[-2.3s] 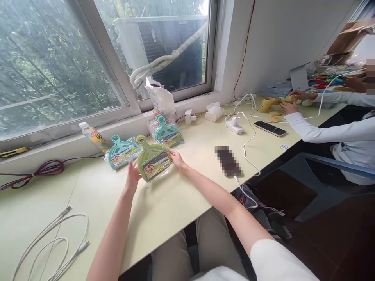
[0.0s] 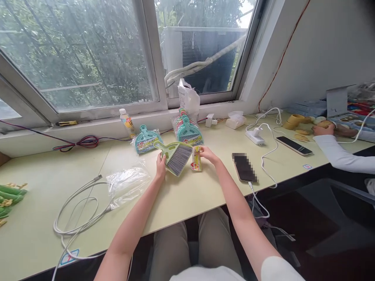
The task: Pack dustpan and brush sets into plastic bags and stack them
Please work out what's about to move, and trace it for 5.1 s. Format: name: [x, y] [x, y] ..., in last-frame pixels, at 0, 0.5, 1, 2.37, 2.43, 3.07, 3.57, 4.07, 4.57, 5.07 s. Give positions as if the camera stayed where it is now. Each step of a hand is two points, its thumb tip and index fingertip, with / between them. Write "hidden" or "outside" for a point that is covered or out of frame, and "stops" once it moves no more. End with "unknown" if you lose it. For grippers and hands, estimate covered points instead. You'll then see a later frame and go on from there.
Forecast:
green dustpan: [176, 156] [176, 163] [174, 162] [184, 174] [183, 173] [184, 170] [174, 160] [167, 155] [166, 153] [163, 153]
green hand brush: [177, 157] [177, 165] [187, 156] [188, 173] [187, 172] [185, 170] [174, 160] [167, 155] [166, 153] [163, 152]
colorful label card: [196, 158] [217, 151] [217, 151] [217, 151] [217, 151] [217, 151] [217, 151] [187, 185] [187, 187] [166, 154]
left hand: [167, 154]/[166, 152] [171, 155]/[172, 153] [164, 154]/[168, 152] [171, 166]/[176, 161] [170, 166]/[176, 162] [169, 166]/[174, 165] [169, 161]/[169, 157] [164, 159]/[161, 153] stops
right hand: [195, 153]/[195, 149] [178, 156]/[181, 157] [184, 147]/[185, 152] [182, 166]/[183, 165] [180, 166]/[181, 165] [178, 166]/[179, 165] [193, 150]/[192, 150] [186, 216]/[182, 201] [199, 175]/[194, 176] [167, 162]/[165, 163]

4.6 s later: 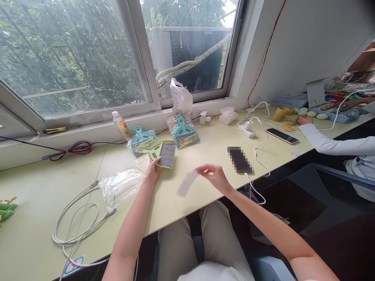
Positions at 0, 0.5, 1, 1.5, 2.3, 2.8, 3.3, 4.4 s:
green dustpan: [163, 153] [161, 153] [162, 153] [165, 154] [166, 158] [161, 166] [154, 170] [163, 153]
green hand brush: [163, 153] [161, 152] [162, 152] [164, 153] [165, 157] [161, 165] [154, 168] [163, 153]
colorful label card: [187, 183] [164, 154] [168, 155] [170, 156] [171, 157] [168, 164] [161, 169] [168, 156]
clear plastic bag: [121, 184] [121, 184] [121, 184] [121, 184] [127, 183] [125, 168] [133, 154] [155, 149]
left hand: [161, 158]/[159, 154] [160, 157]/[157, 153] [165, 160]/[160, 152] [167, 163]/[163, 155] [120, 193]/[121, 192] [128, 163]/[129, 164] [133, 158]/[135, 158] [154, 157]/[155, 153]
right hand: [198, 171]/[193, 171] [165, 161]/[163, 163] [167, 164]/[164, 164] [172, 155]/[173, 153] [172, 159]/[173, 157] [169, 164]/[170, 161] [163, 167]/[162, 165] [169, 157]/[171, 156]

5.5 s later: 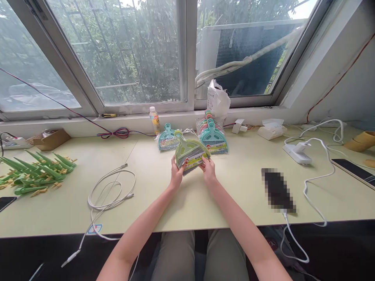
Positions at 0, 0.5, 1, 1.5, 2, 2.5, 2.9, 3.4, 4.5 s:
green dustpan: [190, 152] [194, 154] [188, 153] [187, 155] [184, 158] [185, 155] [188, 156] [191, 152] [192, 152]
green hand brush: [191, 154] [194, 157] [189, 155] [187, 156] [185, 159] [185, 155] [189, 156] [192, 153] [193, 154]
clear plastic bag: [190, 150] [194, 154] [188, 153] [186, 154] [183, 155] [183, 152] [186, 152] [191, 149] [192, 153]
left hand: [185, 162]/[177, 153] [189, 166]/[182, 154] [184, 164]/[172, 153] [180, 163]/[183, 164] [183, 159]/[182, 164] [190, 160]/[190, 164] [185, 164]/[189, 157] [182, 155]/[175, 151] [190, 163]/[185, 153]
right hand: [200, 157]/[202, 156] [204, 155]/[204, 157] [195, 160]/[200, 155] [192, 161]/[199, 158] [189, 163]/[194, 159] [190, 162]/[194, 158] [194, 161]/[198, 157] [198, 157]/[202, 155] [198, 159]/[203, 156]

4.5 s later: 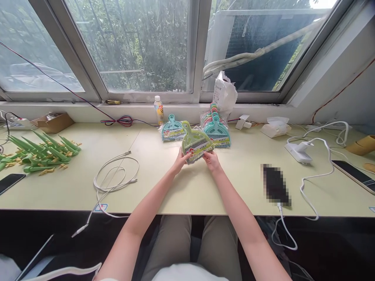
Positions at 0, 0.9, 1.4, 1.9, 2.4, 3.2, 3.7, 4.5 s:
green dustpan: [196, 144] [191, 148] [189, 150] [190, 151] [193, 146] [187, 141] [172, 138] [168, 126]
green hand brush: [196, 145] [192, 148] [189, 149] [190, 151] [193, 147] [185, 142] [170, 138] [167, 126]
colorful label card: [199, 150] [193, 152] [189, 153] [191, 157] [194, 152] [186, 146] [172, 143] [170, 129]
clear plastic bag: [196, 144] [192, 148] [190, 151] [191, 153] [193, 148] [186, 142] [171, 140] [168, 127]
right hand: [201, 151]/[206, 148] [203, 152]/[204, 143] [203, 150]/[201, 148] [204, 150]/[204, 145] [205, 148]/[205, 143] [196, 153]/[201, 153] [184, 148]/[188, 147] [178, 132]/[181, 131]

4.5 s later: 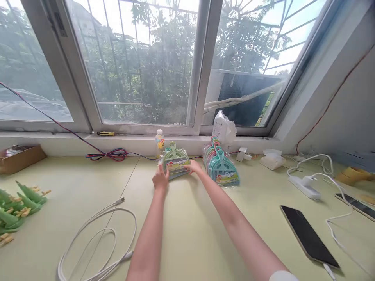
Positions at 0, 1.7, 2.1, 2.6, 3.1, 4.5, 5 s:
green dustpan: [176, 162] [197, 181] stops
green hand brush: [176, 163] [198, 182] stops
colorful label card: [178, 166] [205, 191] stops
clear plastic bag: [176, 164] [204, 186] stops
teal dustpan: [224, 171] [243, 177] [216, 189] [208, 183] [212, 185] [213, 205] [222, 190]
teal hand brush: [224, 172] [242, 178] [215, 190] [209, 184] [212, 185] [214, 203] [222, 189]
colorful label card: [227, 179] [244, 185] [217, 199] [215, 193] [218, 194] [222, 206] [231, 196]
clear plastic bag: [225, 173] [245, 179] [218, 193] [212, 188] [215, 188] [190, 189] [164, 198]
left hand: [167, 169]/[162, 164] [184, 170]/[183, 171] [192, 172]/[200, 180] [211, 194]/[202, 186] [214, 198]/[204, 188] [190, 185]/[186, 182] [190, 181]/[186, 178]
right hand: [184, 167]/[187, 166] [259, 171]/[259, 175] [233, 184]/[234, 190] [225, 192]/[223, 195] [226, 194]/[222, 189] [225, 206]/[221, 195] [231, 194]/[231, 188]

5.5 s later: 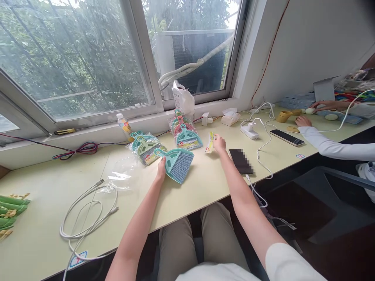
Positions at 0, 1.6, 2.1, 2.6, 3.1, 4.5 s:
teal dustpan: [177, 164] [171, 163] [179, 169] [196, 173] [195, 173] [182, 164]
teal hand brush: [177, 163] [206, 145] [209, 161] [200, 169] [195, 172] [182, 164]
colorful label card: [210, 142] hidden [223, 143] stops
left hand: [166, 154]/[169, 157] [161, 154]/[161, 161] [164, 161]/[165, 168] [176, 162]/[175, 167] [175, 167]/[180, 163] [179, 163]/[178, 158]
right hand: [212, 140]/[214, 134] [199, 139]/[202, 143] [205, 159]/[206, 157] [195, 163]/[195, 161] [187, 168]/[188, 166] [191, 146]/[190, 146]

